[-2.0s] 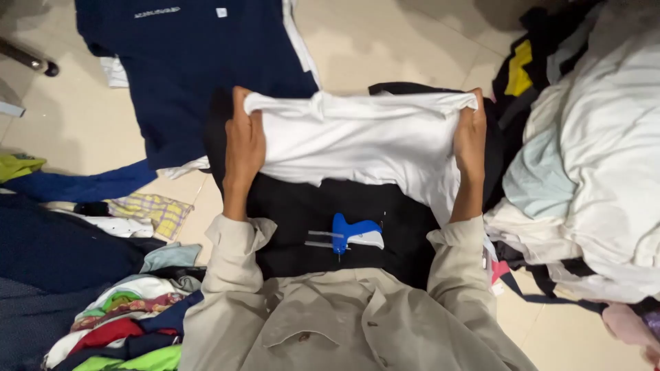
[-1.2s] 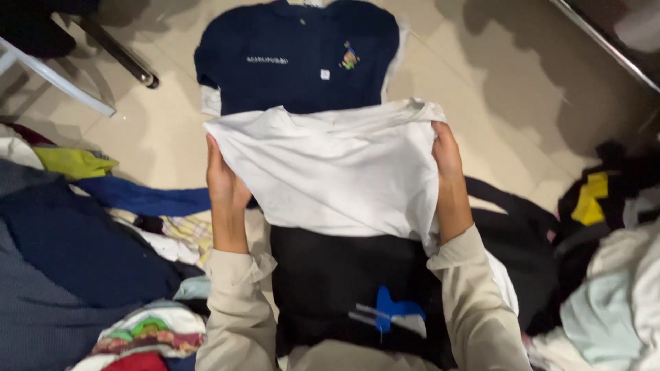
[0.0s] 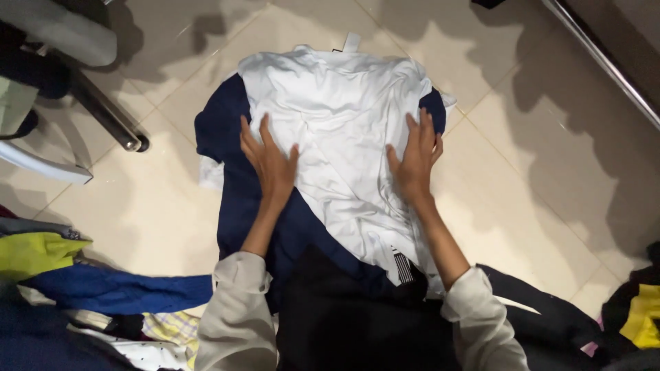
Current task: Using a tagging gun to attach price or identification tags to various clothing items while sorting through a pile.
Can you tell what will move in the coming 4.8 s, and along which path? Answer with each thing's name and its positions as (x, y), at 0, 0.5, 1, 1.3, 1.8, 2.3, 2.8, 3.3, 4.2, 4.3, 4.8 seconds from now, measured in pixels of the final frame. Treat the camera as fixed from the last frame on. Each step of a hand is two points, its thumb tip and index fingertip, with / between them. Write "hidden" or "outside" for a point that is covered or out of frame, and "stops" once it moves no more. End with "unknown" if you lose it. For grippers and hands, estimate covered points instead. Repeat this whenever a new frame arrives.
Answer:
bright white long-sleeve shirt: (342, 144) (342, 146) (322, 168) (322, 165) (316, 175) (317, 177) (318, 173) (322, 165) (316, 167) (315, 167) (317, 150)
left hand: (297, 149)/(268, 115) (305, 172)/(302, 168) (245, 178)/(240, 174) (265, 222)/(239, 206) (219, 214)/(205, 201) (233, 242)/(227, 229) (256, 272)/(246, 251) (316, 231)/(308, 209) (327, 214)/(331, 210) (328, 219)/(330, 215) (364, 243)/(357, 231)
right hand: (387, 149)/(406, 117) (354, 236)/(355, 224) (326, 249)/(315, 253) (377, 243)/(369, 229) (411, 228)/(396, 224) (394, 263)/(385, 246) (387, 272)/(384, 260) (413, 242)/(417, 239) (383, 252)/(383, 238) (380, 255)/(381, 235) (383, 286)/(380, 263)

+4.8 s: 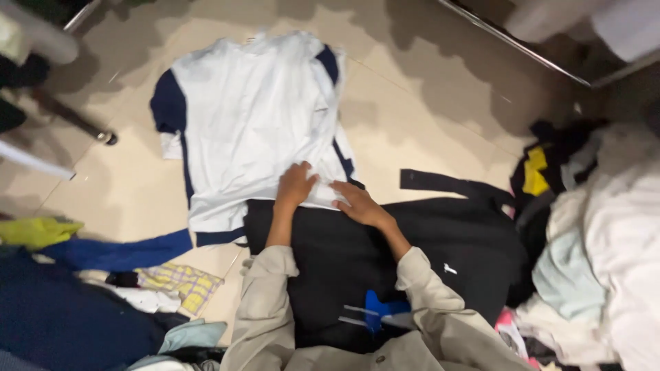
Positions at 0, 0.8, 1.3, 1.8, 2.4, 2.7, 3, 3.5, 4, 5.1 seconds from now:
off-white shirt: (624, 237) (624, 237) (624, 237) (622, 262) (621, 252) (613, 248) (604, 245) (596, 241) (589, 256) (557, 261)
left hand: (316, 177)/(309, 170) (507, 247)/(511, 239) (581, 261)/(577, 244) (601, 230)/(589, 229) (600, 218)/(594, 222) (603, 218)/(607, 229) (592, 231)/(584, 233) (590, 240)/(566, 224) (529, 249)/(517, 237) (529, 246)/(527, 229)
right hand: (335, 202)/(331, 187) (550, 266)/(570, 257) outside outside outside outside (644, 325)/outside outside outside outside

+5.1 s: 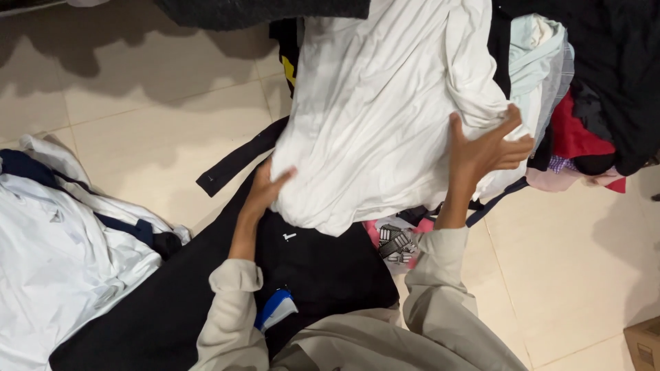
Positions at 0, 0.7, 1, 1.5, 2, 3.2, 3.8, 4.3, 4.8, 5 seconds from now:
off-white shirt: (382, 124) (371, 129) (374, 129) (336, 146) (231, 180) (201, 238) (192, 249) (216, 236) (222, 225) (200, 234)
left hand: (296, 172)/(290, 156) (255, 151)/(276, 143) (272, 159)/(287, 159) (169, 195)/(190, 162) (120, 203)/(132, 180) (162, 266)/(131, 261) (144, 295)/(120, 290) (186, 254)/(155, 255) (191, 232)/(187, 230) (163, 239)/(164, 238)
right hand: (453, 115)/(509, 107) (472, 92)/(488, 85) (468, 114)/(469, 108) (512, 165)/(485, 123) (371, 104)/(329, 85) (285, 160)/(296, 113) (320, 151)/(308, 128) (273, 165)/(272, 151) (264, 162)/(268, 159) (251, 157)/(251, 156)

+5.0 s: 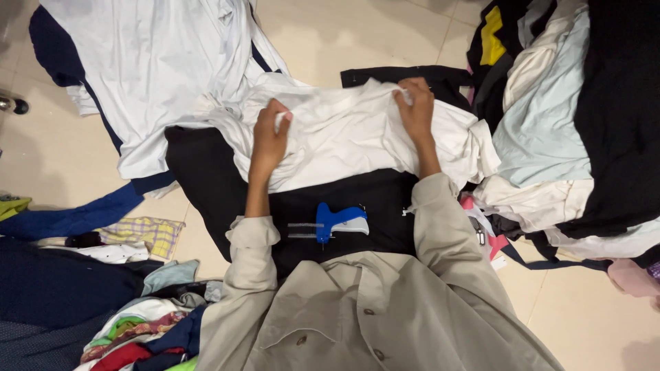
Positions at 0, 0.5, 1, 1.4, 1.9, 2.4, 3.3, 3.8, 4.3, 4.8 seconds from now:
blue tagging gun: (336, 220) (336, 220) (336, 220) (336, 220) (336, 220) (336, 220) (336, 220) (336, 220) (336, 220) (361, 217)
left hand: (290, 115)/(289, 114) (260, 163)/(271, 163) (325, 142)/(308, 123) (312, 142)/(311, 136) (315, 137)/(318, 128) (317, 138)/(321, 123) (331, 141)/(328, 127) (325, 145)/(333, 133) (315, 142)/(318, 129) (305, 134)/(303, 122)
right hand: (395, 92)/(396, 90) (419, 156)/(421, 148) (376, 138)/(379, 123) (386, 117)/(381, 115) (382, 116)/(380, 111) (330, 144)/(326, 140) (332, 143)/(339, 142) (338, 146)/(339, 144) (335, 200)/(332, 194) (371, 237)/(369, 206)

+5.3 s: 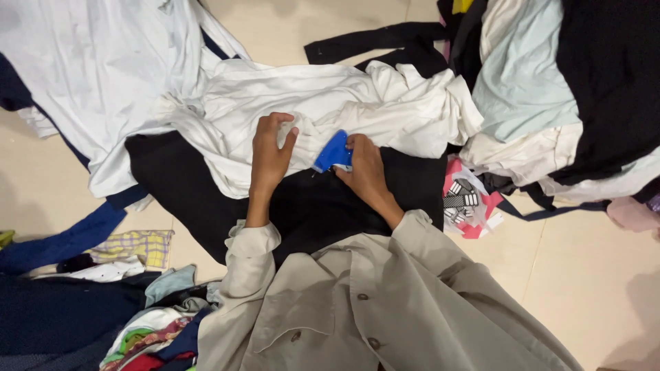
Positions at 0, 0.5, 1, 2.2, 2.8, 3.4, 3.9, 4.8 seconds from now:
blue tagging gun: (333, 153) (361, 145) (369, 146) (369, 146) (369, 146) (369, 146) (368, 154) (362, 153)
black-and-white striped tag: hidden hidden hidden (499, 194) (412, 173) (340, 161) (327, 133) (320, 131)
left hand: (296, 127)/(293, 117) (302, 121)/(302, 115) (432, 151)/(436, 146) (486, 205)/(498, 184) (421, 182)/(421, 166) (346, 164)/(347, 154) (326, 135)/(322, 138) (325, 124)/(326, 124)
right hand: (336, 170)/(346, 144) (350, 154)/(354, 152) (449, 184)/(449, 173) (495, 212)/(505, 205) (431, 169)/(442, 160) (370, 165)/(376, 160) (360, 173)/(381, 164) (341, 156)/(345, 147)

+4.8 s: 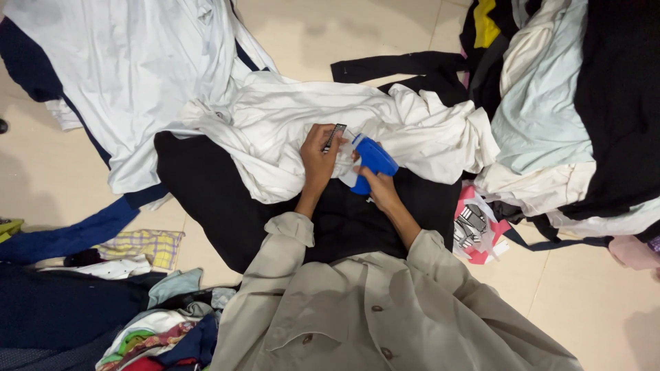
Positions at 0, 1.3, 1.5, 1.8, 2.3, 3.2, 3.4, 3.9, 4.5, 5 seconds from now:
blue tagging gun: (372, 162) (375, 155) (374, 154) (372, 149) (374, 143) stops
black-and-white striped tag: (334, 137) (338, 147) (343, 149) (342, 145) (350, 141) (345, 143) stops
left hand: (339, 131)/(340, 130) (352, 137)/(349, 136) (356, 140)/(355, 138) (350, 139)/(351, 135) (318, 133)/(319, 127) (317, 129)/(308, 117) (317, 129)/(312, 118) (320, 130)/(315, 125) (328, 134)/(327, 124) (313, 125)/(316, 122)
right hand: (352, 163)/(356, 154) (362, 155)/(360, 155) (365, 155)/(365, 151) (363, 152)/(362, 149) (361, 142)/(360, 140) (362, 143)/(358, 141) stops

